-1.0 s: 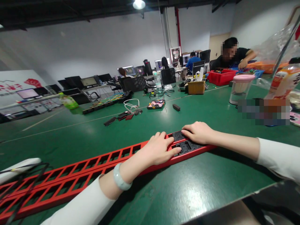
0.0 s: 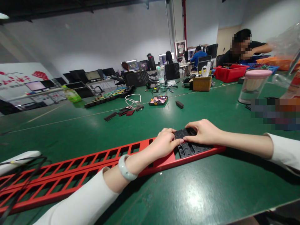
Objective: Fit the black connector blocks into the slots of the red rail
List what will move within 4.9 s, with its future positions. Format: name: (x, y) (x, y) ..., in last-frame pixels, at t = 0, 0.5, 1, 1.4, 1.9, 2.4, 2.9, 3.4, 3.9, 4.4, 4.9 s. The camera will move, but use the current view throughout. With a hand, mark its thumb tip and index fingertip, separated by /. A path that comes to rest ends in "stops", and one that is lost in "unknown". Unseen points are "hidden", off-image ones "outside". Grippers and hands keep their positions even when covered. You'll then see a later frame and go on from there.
bunch of black connector blocks: (184, 134) (184, 133) (183, 134) (182, 133) (184, 133) (183, 131) (185, 122) (182, 126) (181, 127) (180, 126) (181, 122)
left hand: (183, 141)/(177, 147) (183, 141)/(179, 135) (183, 141)/(181, 132) (185, 140)/(182, 130) (184, 140)/(182, 131) (185, 139)/(181, 128) (178, 130)/(176, 123) (176, 129)/(177, 127) (175, 128)/(179, 127) (174, 128)/(176, 129) (174, 129)/(176, 129)
right hand: (185, 138)/(185, 131) (186, 139)/(185, 130) (187, 139)/(183, 131) (187, 140)/(183, 130) (187, 140)/(186, 131) (184, 138)/(186, 132) (183, 128)/(182, 119) (181, 129)/(181, 120) (179, 147)/(181, 147) (183, 138)/(182, 141) (180, 128)/(180, 123)

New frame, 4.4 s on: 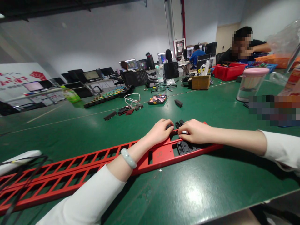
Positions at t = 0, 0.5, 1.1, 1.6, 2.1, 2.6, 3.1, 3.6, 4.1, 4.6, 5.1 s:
bunch of black connector blocks: (179, 124) (180, 120) (175, 122) (173, 124) (175, 125) stops
left hand: (173, 127)/(175, 127) (172, 127)/(174, 127) (171, 127)/(173, 127) (171, 127)/(173, 128) (169, 127)/(170, 125) (186, 149)/(186, 150) (188, 156)/(184, 144) (191, 158)/(185, 141) (191, 153)/(187, 141) (189, 152)/(183, 143) (193, 154)/(186, 140)
right hand: (181, 136)/(180, 139) (179, 126)/(178, 121) (175, 125)/(174, 122) (175, 129)/(175, 128) (184, 131)/(186, 130) (206, 154)/(190, 145) (202, 150)/(193, 139) (200, 155)/(189, 139) (197, 151)/(190, 139) (197, 153)/(187, 138) (194, 150)/(186, 139)

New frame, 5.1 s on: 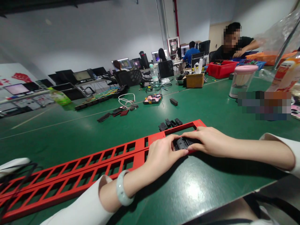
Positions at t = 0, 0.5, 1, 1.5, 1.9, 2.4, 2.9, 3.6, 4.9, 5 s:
bunch of black connector blocks: (189, 142) (189, 141) (189, 124) (190, 117) (189, 118) (192, 117) (195, 116) stops
bunch of black connector blocks: (180, 144) (180, 143) (183, 141) (182, 139) (182, 137) (172, 132) (167, 128) (174, 102) hidden hidden
left hand: (188, 152)/(181, 139) (185, 149)/(181, 139) (195, 144)/(175, 133) (189, 142)/(178, 140) (188, 140)/(178, 140) (180, 134)/(179, 139) (172, 130)/(172, 137) (178, 108)/(173, 108) (183, 116)/(179, 113) (183, 116)/(179, 113)
right hand: (189, 148)/(181, 137) (190, 146)/(182, 137) (189, 129)/(182, 120) (188, 119)/(184, 115) (189, 119)/(187, 117) (188, 118)/(190, 115) (180, 147)/(178, 143) (183, 116)/(184, 115) (187, 113)/(189, 116) (188, 113)/(189, 115)

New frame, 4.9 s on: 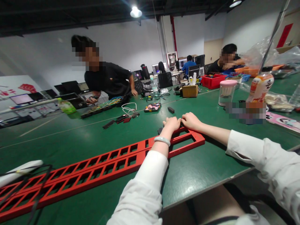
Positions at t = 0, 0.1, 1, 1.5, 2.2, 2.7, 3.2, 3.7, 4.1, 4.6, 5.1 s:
bunch of black connector blocks: (169, 129) (169, 129) (169, 129) (161, 131) (160, 131) (161, 132) (167, 132) stops
left hand: (179, 122)/(176, 120) (179, 122)/(176, 120) (163, 135)/(159, 133) (161, 136)/(158, 134) (161, 136)/(159, 134) (161, 137)/(159, 134) (161, 137)/(160, 138) (162, 141)/(161, 140) stops
right hand: (182, 119)/(184, 122) (182, 119)/(184, 121) (171, 125)/(170, 122) (163, 135)/(156, 132) (160, 135)/(156, 133) (160, 135)/(156, 134) (168, 136)/(162, 128) (168, 141)/(161, 133) (168, 141)/(161, 135) (168, 141)/(161, 136) (168, 141)/(163, 138)

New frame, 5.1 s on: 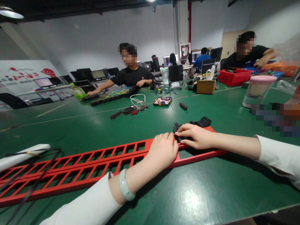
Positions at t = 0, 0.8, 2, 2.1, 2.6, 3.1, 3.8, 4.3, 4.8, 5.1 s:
bunch of black connector blocks: (181, 134) (179, 133) (181, 133) (180, 134) (180, 135) (180, 134) (185, 130) stops
left hand: (176, 141)/(175, 137) (175, 141)/(174, 138) (176, 141)/(176, 134) (176, 141)/(176, 134) (175, 141)/(173, 131) (175, 142)/(173, 131) (177, 141)/(176, 135) (180, 141)/(179, 132) (159, 124)/(174, 123) (160, 125)/(174, 124)
right hand: (182, 143)/(176, 138) (180, 150)/(175, 140) (183, 142)/(175, 133) (182, 143)/(176, 134) (176, 135)/(174, 134) (178, 132)/(174, 130) (185, 135)/(180, 124) (184, 135)/(182, 125) (184, 137)/(182, 126) (185, 139)/(182, 127)

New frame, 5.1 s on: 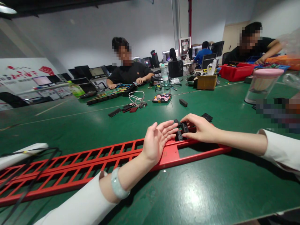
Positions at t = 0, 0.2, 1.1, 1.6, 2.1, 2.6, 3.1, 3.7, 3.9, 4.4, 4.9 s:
left hand: (157, 123)/(173, 122) (158, 123)/(174, 124) (193, 161)/(182, 137) (193, 161)/(182, 136) unknown
right hand: (184, 137)/(182, 125) (184, 138)/(181, 126) (185, 139)/(180, 127) (184, 139)/(181, 128) (184, 139)/(181, 129) (184, 141)/(180, 130) stops

